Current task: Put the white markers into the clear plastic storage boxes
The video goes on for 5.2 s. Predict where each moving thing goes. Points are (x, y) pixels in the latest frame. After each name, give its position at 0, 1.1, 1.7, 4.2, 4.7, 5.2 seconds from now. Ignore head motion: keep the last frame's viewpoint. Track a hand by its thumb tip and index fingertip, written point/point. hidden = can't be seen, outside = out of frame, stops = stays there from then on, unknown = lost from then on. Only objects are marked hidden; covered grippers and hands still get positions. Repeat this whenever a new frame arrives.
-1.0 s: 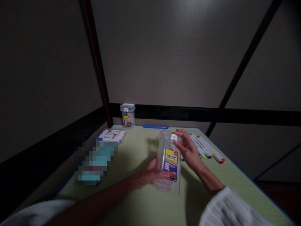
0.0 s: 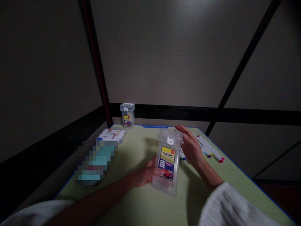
clear plastic marker box with hinged lid: (167, 162) (168, 162) (160, 136) (150, 141) (147, 140) (147, 139)
left hand: (164, 174)/(170, 161) (156, 167)/(174, 168) (138, 138)/(154, 140) (143, 138)/(146, 138) unknown
right hand: (183, 134)/(180, 126) (195, 132)/(178, 130) (199, 134)/(190, 129) (152, 171)/(161, 141) (155, 165)/(160, 142) (173, 149)/(176, 149)

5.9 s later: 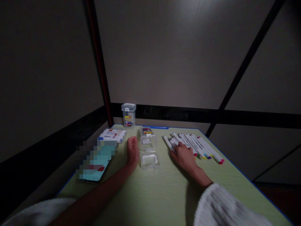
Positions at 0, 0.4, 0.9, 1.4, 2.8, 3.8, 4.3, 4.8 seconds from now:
white marker with green ends: (171, 147) (173, 133) (163, 148) (162, 156) (159, 152) (158, 154) stops
left hand: (136, 140)/(137, 139) (135, 139)/(133, 136) (141, 141)/(144, 143) unknown
right hand: (173, 151)/(175, 152) (177, 139)/(178, 144) (175, 141)/(179, 149) (176, 147)/(177, 158) (175, 146)/(172, 155) (174, 147)/(172, 154) (172, 148)/(173, 155) (173, 150)/(175, 155)

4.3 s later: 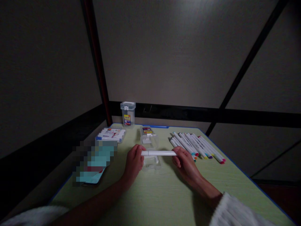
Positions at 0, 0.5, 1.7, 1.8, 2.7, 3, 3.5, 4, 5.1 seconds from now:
left hand: (143, 145)/(145, 152) (143, 145)/(146, 154) (145, 147)/(146, 155) (145, 147)/(147, 155) (146, 149)/(148, 147) (149, 153)/(149, 147) (150, 153)/(150, 151) (150, 153)/(151, 152) (147, 146)/(150, 152)

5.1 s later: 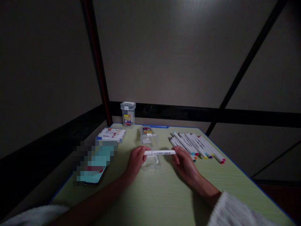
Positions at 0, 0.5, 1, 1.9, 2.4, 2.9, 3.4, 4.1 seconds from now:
left hand: (147, 145)/(150, 152) (144, 144)/(147, 153) (142, 146)/(145, 152) (145, 147)/(147, 151) (148, 150)/(149, 151) (149, 152)/(148, 149) stops
right hand: (174, 148)/(175, 153) (172, 150)/(170, 150) (171, 153)/(169, 149) (173, 149)/(171, 149) (174, 149)/(172, 150) (175, 148)/(173, 149) (175, 148)/(174, 149) (184, 143)/(175, 148)

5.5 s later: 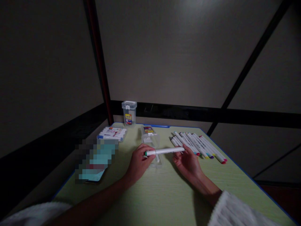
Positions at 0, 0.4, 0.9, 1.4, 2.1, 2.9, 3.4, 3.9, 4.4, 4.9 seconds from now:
white marker with green ends: (165, 151) (165, 151) (164, 151) (164, 152) (164, 152) (163, 151) (163, 151) (163, 150) (163, 149) (157, 147)
left hand: (154, 155)/(156, 152) (156, 157)/(157, 152) (153, 151)/(155, 154) (153, 154)/(154, 149) (152, 154)/(152, 152) (151, 151)/(151, 152) (151, 151)/(154, 152) (150, 149)/(150, 151) (151, 152)/(151, 148) (144, 147)/(145, 145)
right hand: (182, 145)/(181, 148) (182, 145)/(183, 150) (181, 144)/(184, 154) (182, 144)/(180, 149) (181, 145)/(179, 148) (181, 145)/(179, 147) (181, 146)/(178, 146) (181, 147)/(177, 145) (181, 147)/(181, 148) (178, 147)/(177, 146)

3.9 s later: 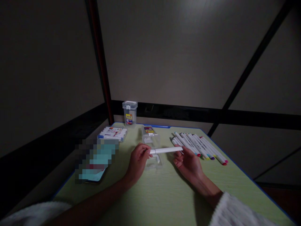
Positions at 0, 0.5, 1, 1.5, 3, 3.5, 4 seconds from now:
white marker with green ends: (163, 151) (163, 149) (158, 148) (151, 155) (154, 145) (154, 141) hidden
left hand: (150, 150)/(150, 151) (152, 152)/(151, 148) (145, 147)/(145, 145) (147, 161)/(152, 158) (153, 156)/(158, 149) (153, 156)/(158, 148) (150, 159)/(158, 146)

